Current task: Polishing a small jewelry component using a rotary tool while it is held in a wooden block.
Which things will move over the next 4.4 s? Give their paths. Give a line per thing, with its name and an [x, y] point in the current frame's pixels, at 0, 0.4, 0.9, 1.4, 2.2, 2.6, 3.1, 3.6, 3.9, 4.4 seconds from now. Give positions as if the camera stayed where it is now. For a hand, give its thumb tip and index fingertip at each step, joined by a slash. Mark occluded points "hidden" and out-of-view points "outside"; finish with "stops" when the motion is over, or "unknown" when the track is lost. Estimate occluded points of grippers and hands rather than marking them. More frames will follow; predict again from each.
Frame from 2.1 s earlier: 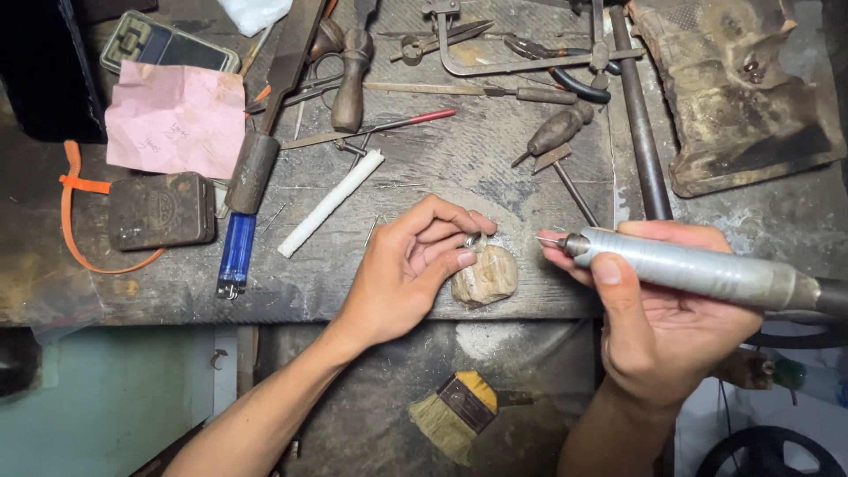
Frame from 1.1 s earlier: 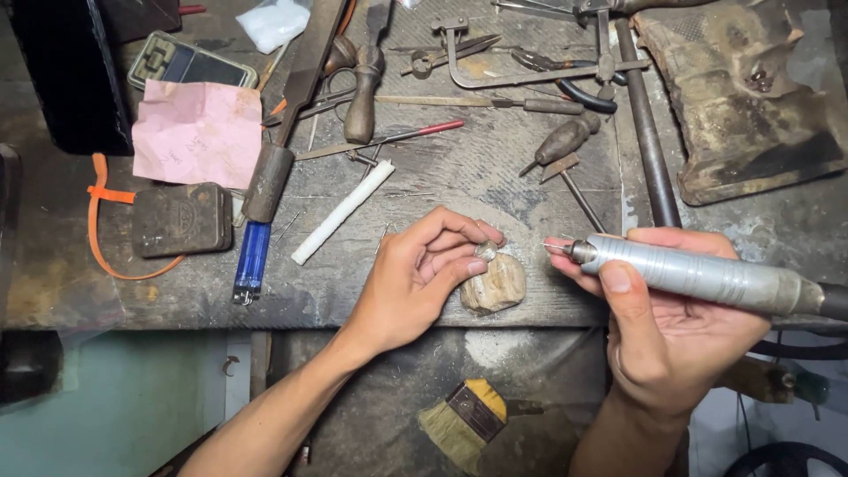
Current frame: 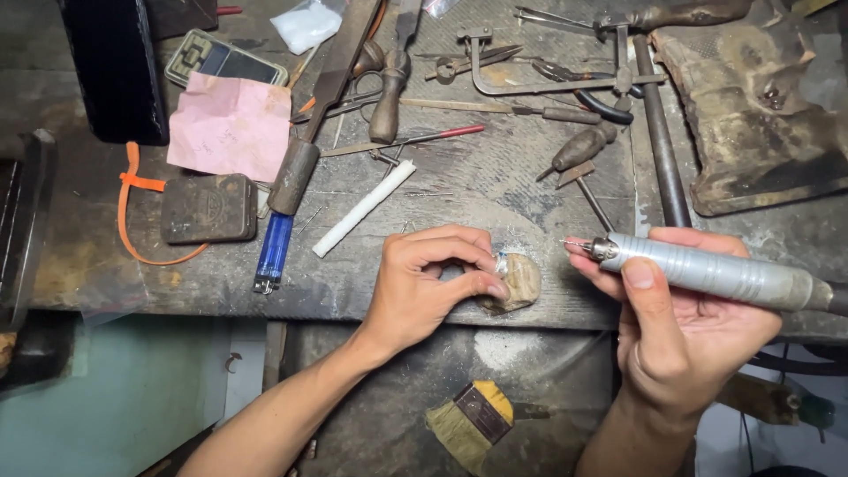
silver rotary tool handpiece: [709, 273] [707, 272] [705, 272] [702, 269] [695, 266] [690, 266] [698, 265] [705, 273] [686, 291] [730, 287]
small silver ring with blue stone: [501, 265] [500, 266] [499, 266] [498, 264] [502, 258] [501, 257] [490, 255] [484, 257] [481, 258] [475, 259]
left hand: [506, 281]/[495, 272] [505, 282]/[494, 274] [503, 281]/[493, 272] [505, 281]/[494, 272] [499, 267]/[502, 261] [496, 264]/[501, 258] [491, 267]/[490, 257] [504, 303]/[502, 261] [563, 318]/[575, 294] [522, 422]/[524, 408]
right hand: [638, 256]/[657, 240] [637, 256]/[654, 241] [632, 256]/[654, 243] [630, 255]/[651, 240] [625, 254]/[648, 236] [623, 253]/[648, 235] [626, 254]/[648, 233] [646, 270]/[651, 246] [630, 293]/[636, 259] [678, 283]/[680, 263]

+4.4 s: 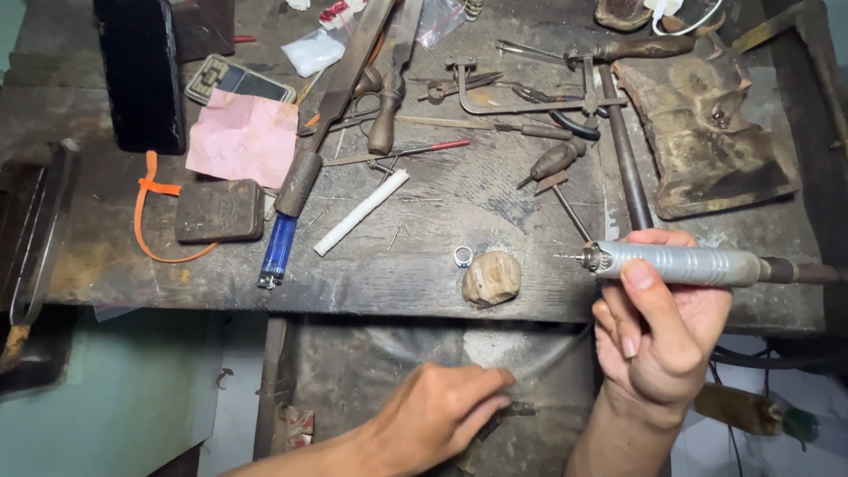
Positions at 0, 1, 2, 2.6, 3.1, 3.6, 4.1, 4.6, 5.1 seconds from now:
silver rotary tool handpiece: [676, 264] [680, 258] [611, 242] [637, 237] [638, 233] [612, 237] [602, 245] [600, 252] [594, 249]
small silver ring with blue stone: [462, 256] [462, 256] [462, 256] [462, 256] [494, 247] stops
white wax stick: [362, 212] [362, 212] [487, 260] [385, 186] [380, 192] stops
left hand: [506, 400]/[508, 388] [437, 273]/[434, 262] [493, 249]/[499, 231] [426, 220]/[430, 172] [491, 251]/[506, 220] [491, 251]/[502, 242] [486, 254]/[490, 249] [491, 248]/[485, 250] [487, 248]/[484, 255]
right hand: [633, 263]/[635, 247] [641, 259]/[642, 235] [566, 245]/[580, 223] [591, 228]/[619, 204] [593, 229]/[601, 207] [565, 234]/[570, 221] [549, 246]/[562, 234] [550, 248]/[566, 235] [541, 246]/[558, 232]

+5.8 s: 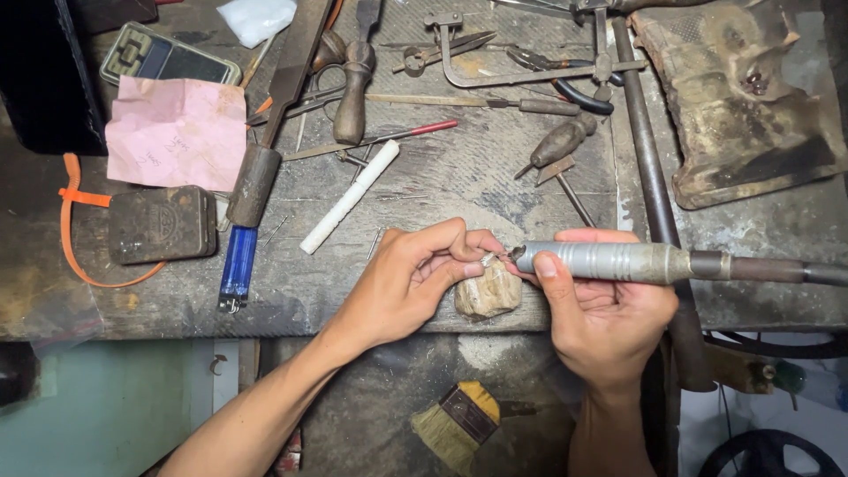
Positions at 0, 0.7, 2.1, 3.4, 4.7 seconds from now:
left hand: [478, 263]/[488, 267] [481, 262]/[454, 273] [478, 262]/[461, 272] stops

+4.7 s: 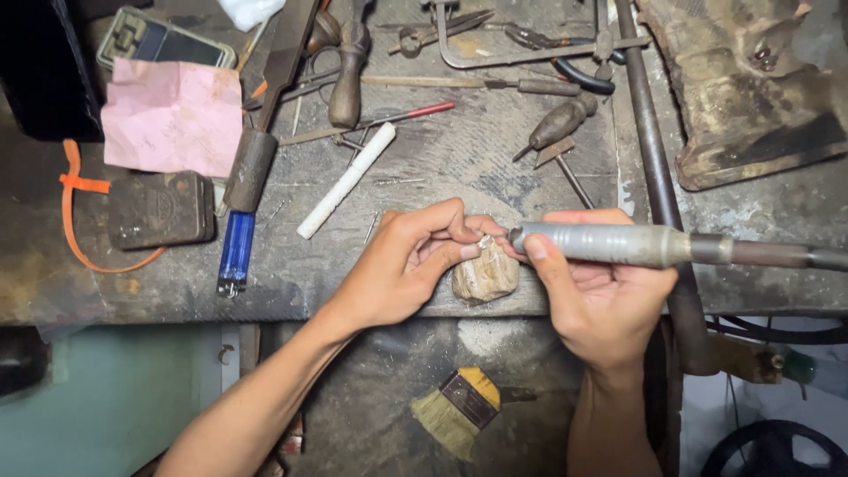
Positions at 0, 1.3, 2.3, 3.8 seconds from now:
silver rotary tool handpiece: [603, 244] [603, 243] [584, 258] [629, 252]
left hand: [476, 245]/[459, 255] [477, 246]/[461, 251] [468, 242]/[457, 249] [468, 250]/[458, 238]
right hand: [531, 238]/[549, 225] [546, 242]/[556, 232] [521, 251]/[542, 233] [565, 238]/[585, 209]

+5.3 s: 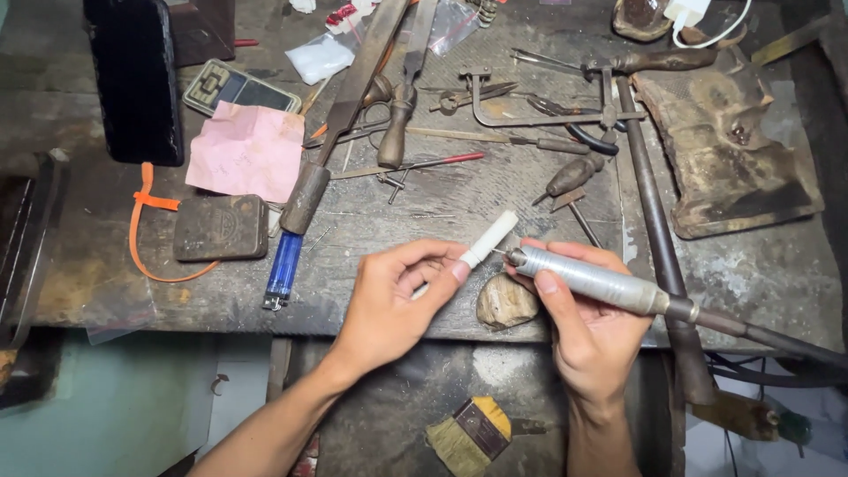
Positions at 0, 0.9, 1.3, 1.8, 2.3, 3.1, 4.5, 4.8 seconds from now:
silver rotary tool handpiece: [587, 280] [667, 314] [658, 336] [643, 298] [622, 294] [614, 283] stops
small silver ring with blue stone: hidden [483, 269] [507, 278] [515, 274] stops
white wax stick: [466, 258] [392, 209] stops
left hand: [465, 274]/[472, 255] [475, 279]/[490, 252] [497, 283]/[513, 265] [504, 276]/[514, 276] [505, 276]/[506, 278] [496, 273]/[489, 280] [509, 273]/[491, 288] [510, 273]/[494, 285]
right hand: [543, 276]/[554, 248] [606, 318]/[673, 282] [647, 314]/[652, 314] [717, 272]/[647, 295] [651, 257]/[621, 285] [610, 247]/[606, 280] stops

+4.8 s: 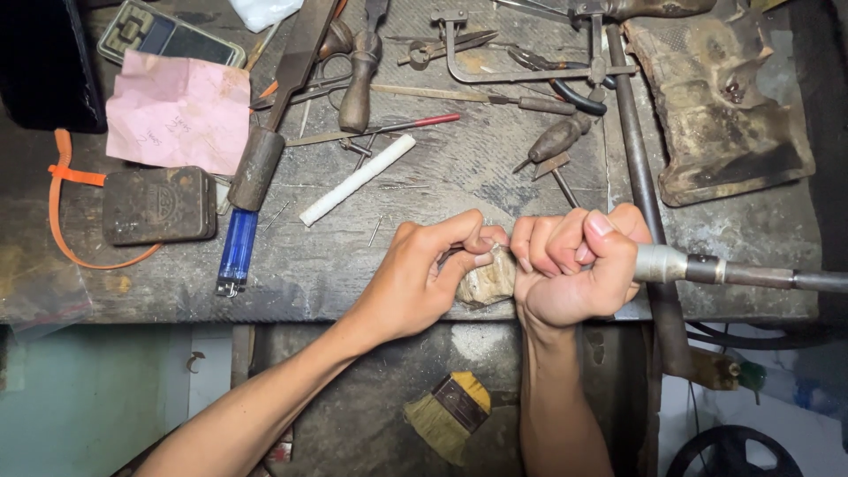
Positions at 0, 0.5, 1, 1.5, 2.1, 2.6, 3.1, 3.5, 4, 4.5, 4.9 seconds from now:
silver rotary tool handpiece: [602, 258] [601, 258] [600, 258] [599, 258] [590, 255] [624, 273] [757, 398] [783, 454] [781, 446] [765, 435] [770, 438]
small silver ring with blue stone: [496, 248] [496, 247] [496, 248] [495, 248] [493, 249] [496, 249] [490, 248] [481, 247] [481, 252] [473, 251] [471, 253]
left hand: [488, 250]/[471, 264] [489, 250]/[472, 267] [483, 252]/[466, 263] [483, 251]/[467, 262] [480, 253]/[463, 266] [489, 250]/[474, 261] [484, 254]/[473, 240] [479, 259]/[454, 233] [486, 264]/[456, 237] [479, 259]/[486, 242] [477, 259]/[475, 251]
right hand: [591, 220]/[595, 258] [592, 221]/[593, 257] [588, 221]/[592, 256] [589, 221]/[593, 255] [574, 216]/[580, 253] [632, 239]/[625, 271] [824, 416]/[793, 418] outside outside [831, 456]/[812, 476] [821, 459]/outside

